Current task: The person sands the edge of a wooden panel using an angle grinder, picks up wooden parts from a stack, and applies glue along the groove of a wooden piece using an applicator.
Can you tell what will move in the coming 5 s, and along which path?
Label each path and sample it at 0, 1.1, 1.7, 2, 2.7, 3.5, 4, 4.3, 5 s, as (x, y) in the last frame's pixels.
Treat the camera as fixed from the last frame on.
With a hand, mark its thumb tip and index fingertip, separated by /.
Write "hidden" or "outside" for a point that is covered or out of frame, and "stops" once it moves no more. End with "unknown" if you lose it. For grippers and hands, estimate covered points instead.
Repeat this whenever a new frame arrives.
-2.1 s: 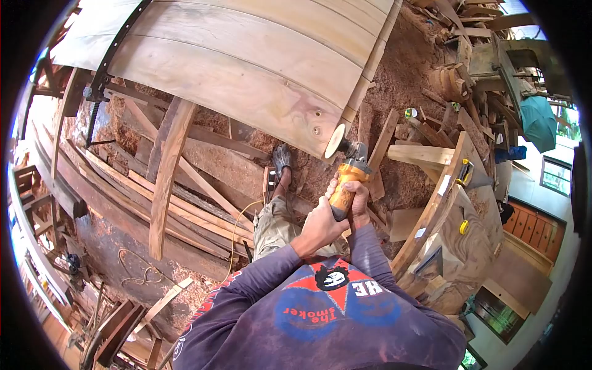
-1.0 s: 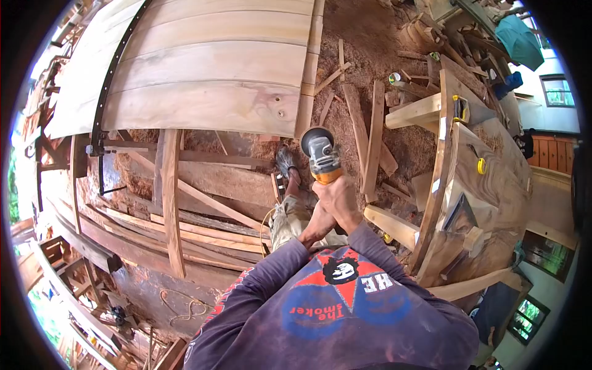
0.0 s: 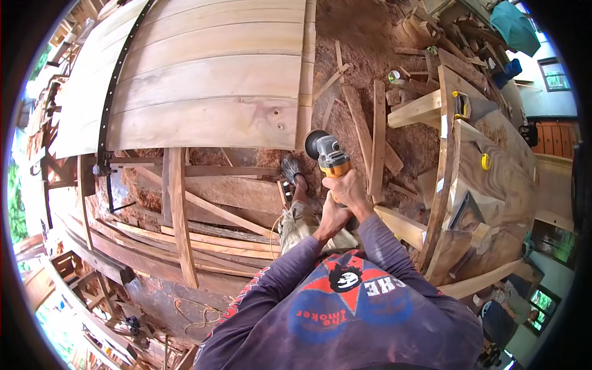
orange angle grinder: (335, 166) (337, 88) (337, 56) (338, 36) outside (386, 20) (439, 41) (451, 76) (492, 99)
left hand: (360, 203)/(345, 186) (365, 121)/(346, 113) (364, 81)/(350, 79) (366, 57)/(350, 58) (368, 5)/(356, 7) (399, 34)/(394, 42) (430, 63)/(418, 59) (434, 109)/(429, 103) (439, 88)/(431, 73)
right hand: (327, 182)/(332, 183) (331, 91)/(338, 97) (329, 60)/(339, 66) (330, 35)/(339, 42) (336, 4)/(342, 7) (380, 21)/(379, 24) (439, 33)/(435, 32) (453, 70)/(445, 65) (486, 96)/(481, 96)

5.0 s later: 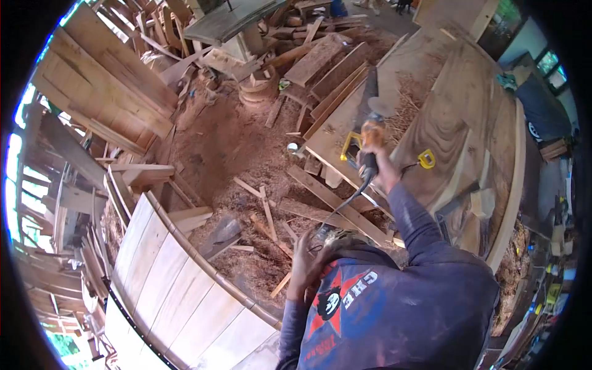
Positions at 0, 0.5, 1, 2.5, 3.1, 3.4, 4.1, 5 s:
orange angle grinder: (372, 139) (392, 107) (395, 105) hidden hidden hidden hidden hidden
left hand: (327, 252)/(309, 235) (319, 319)/(315, 320) (316, 310)/(312, 310) (397, 297)/(399, 291) (392, 327)/(391, 323) (399, 336)/(402, 322) (419, 356)/(421, 346) outside
right hand: (365, 149)/(362, 153) (386, 113)/(385, 118) (386, 129)/(387, 128) (270, 355)/(254, 358) (290, 356)/(273, 359) (349, 361)/(344, 368) outside outside

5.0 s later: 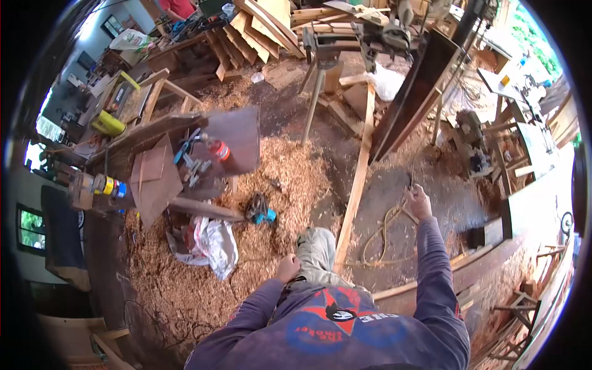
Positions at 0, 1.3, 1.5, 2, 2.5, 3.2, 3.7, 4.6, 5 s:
curved grooved wooden piece with rounded end: (276, 20) (276, 20) (276, 20) (276, 20) (274, 21) (270, 36) (280, 23) (278, 15) (276, 23)
left hand: (299, 258)/(295, 257) (265, 40)/(264, 45) (252, 21)/(252, 23) outside outside (251, 2)/(246, 6) outside outside outside
right hand: (409, 198)/(414, 192) (342, 99)/(349, 106) (321, 91)/(325, 99) (282, 58)/(284, 65) (286, 49)/(287, 55) (286, 27)/(287, 32) (288, 29)/(290, 34) (282, 43)/(283, 48) (297, 3)/(304, 2)

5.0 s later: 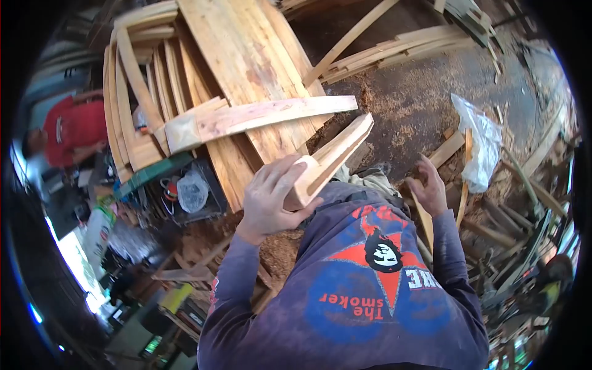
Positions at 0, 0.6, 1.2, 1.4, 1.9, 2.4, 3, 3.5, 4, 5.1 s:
curved grooved wooden piece with rounded end: (328, 159) (384, 145) (434, 145) (434, 140) (443, 135) (414, 73) (318, 41) (230, 64) (253, 103) (291, 87)
curved grooved wooden piece with rounded end: (259, 115) (259, 115) (256, 116) (255, 116) (294, 160) (331, 180) (319, 164) (333, 153) (346, 173) (379, 149)
left hand: (314, 194)/(302, 163) (300, 133)/(303, 112) (192, 119)/(160, 129) (193, 122)/(160, 131) (269, 203)/(220, 197) (312, 235)/(269, 229) (269, 219)/(245, 209) (285, 212)/(261, 190) (295, 210)/(273, 189) (379, 141)/(394, 130)
right hand: (409, 184)/(421, 161) (356, 189)/(372, 123) (452, 164)/(476, 145) (445, 165)/(462, 148) (468, 150)/(485, 135) (388, 70)/(427, 36) (219, 73)/(251, 24) (174, 114)/(173, 83) (181, 139)/(168, 117) (435, 197)/(457, 159)

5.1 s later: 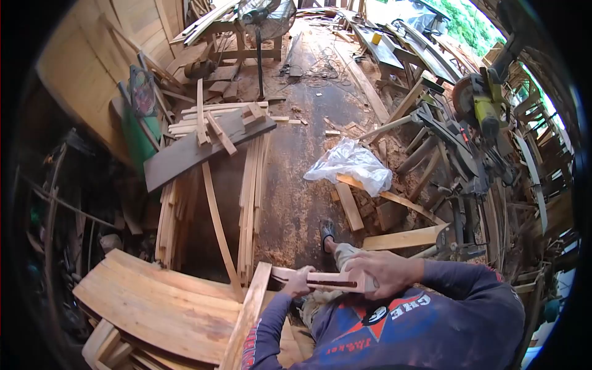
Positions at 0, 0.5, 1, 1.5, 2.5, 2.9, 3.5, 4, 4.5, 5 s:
curved grooved wooden piece with rounded end: (324, 279) (333, 227) (349, 135) (302, 118) (304, 98) (302, 108) (303, 126) (340, 119) (352, 120) (361, 107)
left hand: (317, 286)/(314, 270) (330, 200)/(327, 193) (334, 113)/(336, 107) (304, 102)/(299, 98) (308, 82)/(301, 80) (307, 94)/(301, 94) (300, 113)/(295, 116) (297, 99)/(301, 101) (314, 90)/(318, 96) (345, 66)/(347, 76)
right hand: (368, 293)/(349, 269) (374, 120)/(356, 111) (360, 57)/(346, 49) (307, 48)/(290, 49) (316, 40)/(303, 35) (316, 52)/(304, 47) (316, 59)/(302, 54) (331, 51)/(327, 46) (351, 46)/(348, 44) (376, 36)/(379, 34)

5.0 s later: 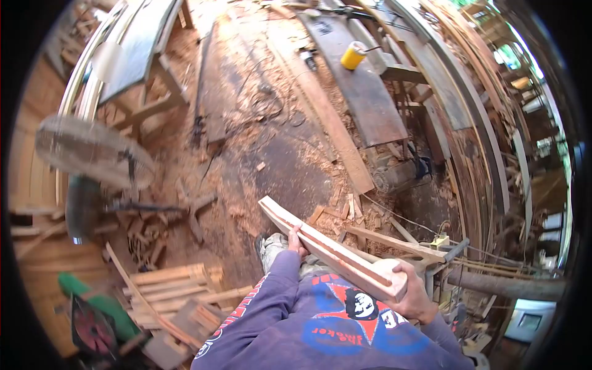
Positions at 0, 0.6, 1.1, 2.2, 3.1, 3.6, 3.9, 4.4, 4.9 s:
curved grooved wooden piece with rounded end: (333, 253) (293, 194) (307, 128) (357, 136) (348, 133) stops
yellow glue jar: (352, 56) (352, 56) (352, 56) (352, 56) (351, 57) (358, 62) (373, 66) (388, 86) (406, 110)
thin glue applicator stick: (371, 50) (371, 50) (371, 50) (371, 50) (373, 50) (380, 63) (397, 47) (405, 72) (413, 104)
left hand: (301, 223)/(306, 228) (299, 159)/(301, 160) (353, 129)/(350, 122) (390, 117)/(390, 123) (354, 64)/(348, 49) (361, 65)/(366, 52) (372, 65)/(386, 56) (382, 78)/(405, 84) (400, 104)/(423, 112)
right hand: (384, 301)/(395, 268) (350, 292)/(376, 287) (338, 269)/(365, 280) (402, 222)/(424, 223) (365, 229)/(383, 249) (389, 93)/(404, 93) (388, 67)/(393, 67) (392, 80)/(396, 83) (391, 120)/(387, 119)

